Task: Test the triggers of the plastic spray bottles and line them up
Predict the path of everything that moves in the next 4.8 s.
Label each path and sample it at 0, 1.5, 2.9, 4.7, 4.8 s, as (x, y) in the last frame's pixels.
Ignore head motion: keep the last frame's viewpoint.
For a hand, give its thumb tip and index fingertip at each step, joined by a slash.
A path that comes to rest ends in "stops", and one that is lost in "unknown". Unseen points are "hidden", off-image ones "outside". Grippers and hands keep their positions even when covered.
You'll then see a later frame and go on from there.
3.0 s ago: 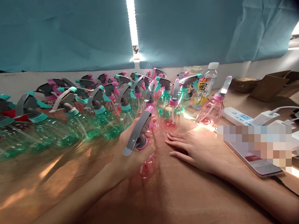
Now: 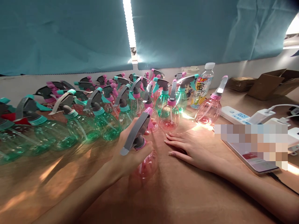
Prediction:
pink spray bottle with grey trigger: (143, 151) (144, 152) (167, 155) hidden (165, 150)
left hand: (148, 141)/(150, 132) (150, 141)/(152, 123) (176, 145)/(179, 134) unknown
right hand: (171, 155)/(164, 142) (171, 154)/(163, 143) (172, 190)/(164, 145) (177, 177)/(168, 145) (177, 177)/(168, 144)

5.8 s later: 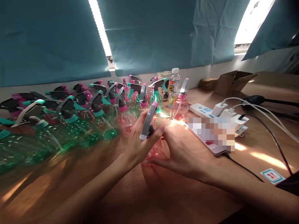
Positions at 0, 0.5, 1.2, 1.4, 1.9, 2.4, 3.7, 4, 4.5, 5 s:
pink spray bottle with grey trigger: (152, 138) (174, 119) (163, 106) stops
pink spray bottle with grey trigger: (180, 105) (180, 105) (180, 105) (180, 105) (180, 105) (182, 102) (110, 157) (111, 156) (107, 158) (109, 156)
left hand: (162, 127)/(158, 114) (160, 146)/(158, 130) (155, 144)/(158, 135) (155, 144)/(158, 135) (156, 143)/(159, 136) (163, 141)/(166, 135) (117, 137)/(120, 121) (117, 141)/(119, 138) (114, 143)/(116, 139) (115, 143)/(114, 141)
right hand: (148, 160)/(150, 128) (172, 128)/(174, 114) (166, 114)/(164, 103) (167, 114)/(164, 101) (184, 101)/(186, 98) (177, 91)/(179, 94) (141, 172)/(135, 145) (148, 157)/(145, 139) (148, 160)/(146, 140) (149, 160)/(147, 141)

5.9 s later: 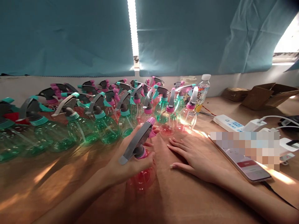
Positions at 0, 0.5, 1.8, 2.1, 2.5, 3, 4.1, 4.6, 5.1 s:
left hand: (153, 152)/(155, 135) (152, 151)/(155, 148) (148, 152)/(154, 141) (148, 151)/(151, 144) (150, 149)/(154, 138) (150, 151)/(153, 137) (150, 153)/(154, 146) (150, 153)/(154, 145) (148, 153)/(153, 143)

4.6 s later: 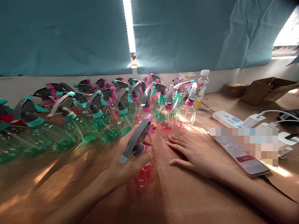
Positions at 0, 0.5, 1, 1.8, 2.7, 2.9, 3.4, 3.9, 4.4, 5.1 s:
left hand: (149, 150)/(152, 143) (146, 151)/(151, 141) (147, 150)/(150, 142) (150, 148)/(152, 146) (149, 146)/(151, 147) (149, 147)/(154, 140) (148, 147)/(151, 139) (146, 149)/(150, 143) (149, 149)/(153, 142) (151, 147)/(155, 137)

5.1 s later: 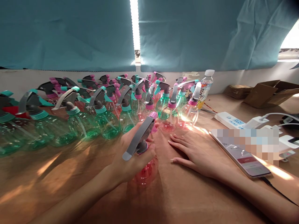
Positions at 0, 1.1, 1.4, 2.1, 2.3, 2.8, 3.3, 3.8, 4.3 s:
pink spray bottle with grey trigger: (144, 155) (144, 154) (144, 154) (144, 154) (146, 155) (151, 157) (182, 149) (218, 146) (215, 106)
left hand: (154, 144)/(158, 134) (153, 142)/(155, 142) (153, 142)/(153, 142) (153, 144)/(155, 140) (153, 146)/(158, 138) (159, 145)/(161, 141) (192, 137)/(189, 127) (241, 143)/(220, 111) (192, 155)/(191, 143)

